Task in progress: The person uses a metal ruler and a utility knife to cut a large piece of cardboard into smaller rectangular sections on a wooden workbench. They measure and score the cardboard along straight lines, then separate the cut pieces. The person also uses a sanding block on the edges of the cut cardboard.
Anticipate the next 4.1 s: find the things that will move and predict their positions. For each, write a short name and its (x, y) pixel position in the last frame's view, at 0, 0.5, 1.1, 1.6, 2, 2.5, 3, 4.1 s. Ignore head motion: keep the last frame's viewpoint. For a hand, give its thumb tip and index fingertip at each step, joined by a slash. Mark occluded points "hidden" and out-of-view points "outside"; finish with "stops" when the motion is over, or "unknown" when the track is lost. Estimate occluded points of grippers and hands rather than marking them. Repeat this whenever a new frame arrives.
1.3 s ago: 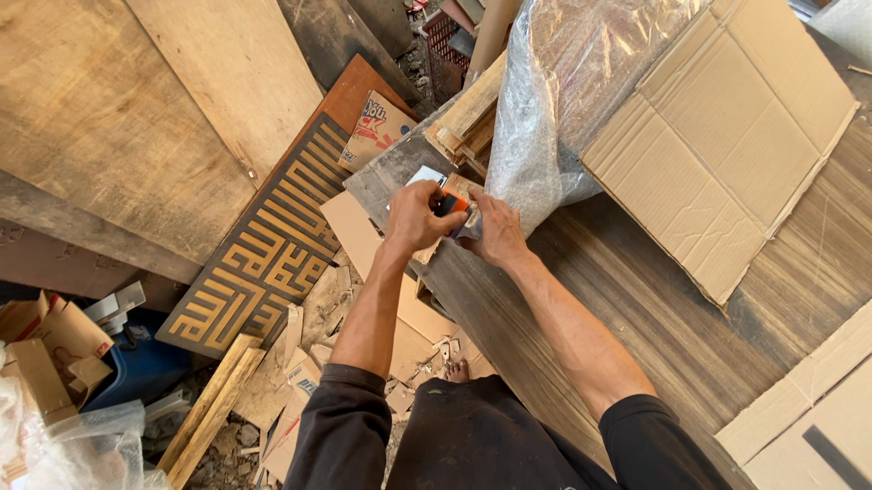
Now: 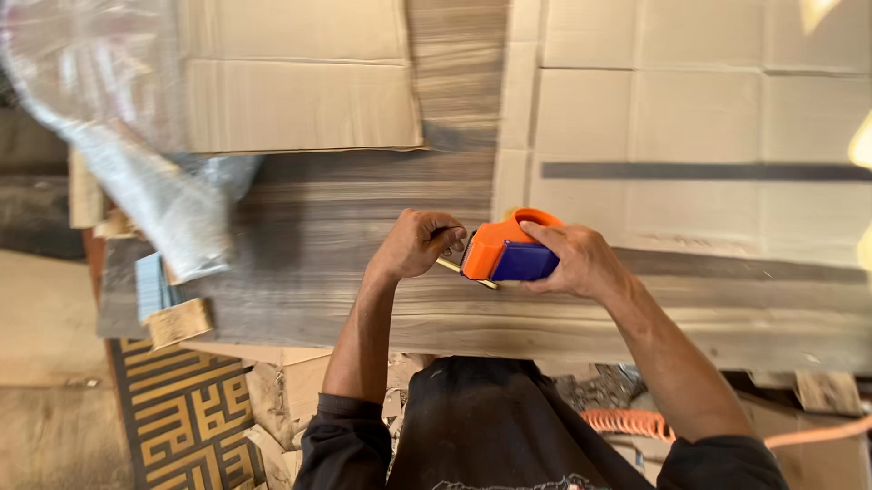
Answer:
orange and blue tape dispenser: (512, 252) (603, 279) (602, 262) (620, 112) (577, 94) (567, 104) (566, 113) (564, 120)
left hand: (463, 232)/(463, 241) (575, 301)/(559, 275) (564, 299)/(558, 287) (537, 274)/(540, 270) (535, 264)/(529, 258) (528, 269)/(524, 263) (531, 275)/(526, 270) (534, 275)/(529, 272)
right hand: (527, 285)/(523, 228) (597, 295)/(614, 257) (622, 244)/(635, 240) (632, 72)/(660, 52) (571, 65)/(597, 42) (556, 83)/(582, 59) (549, 100)/(582, 70) (535, 116)/(584, 77)

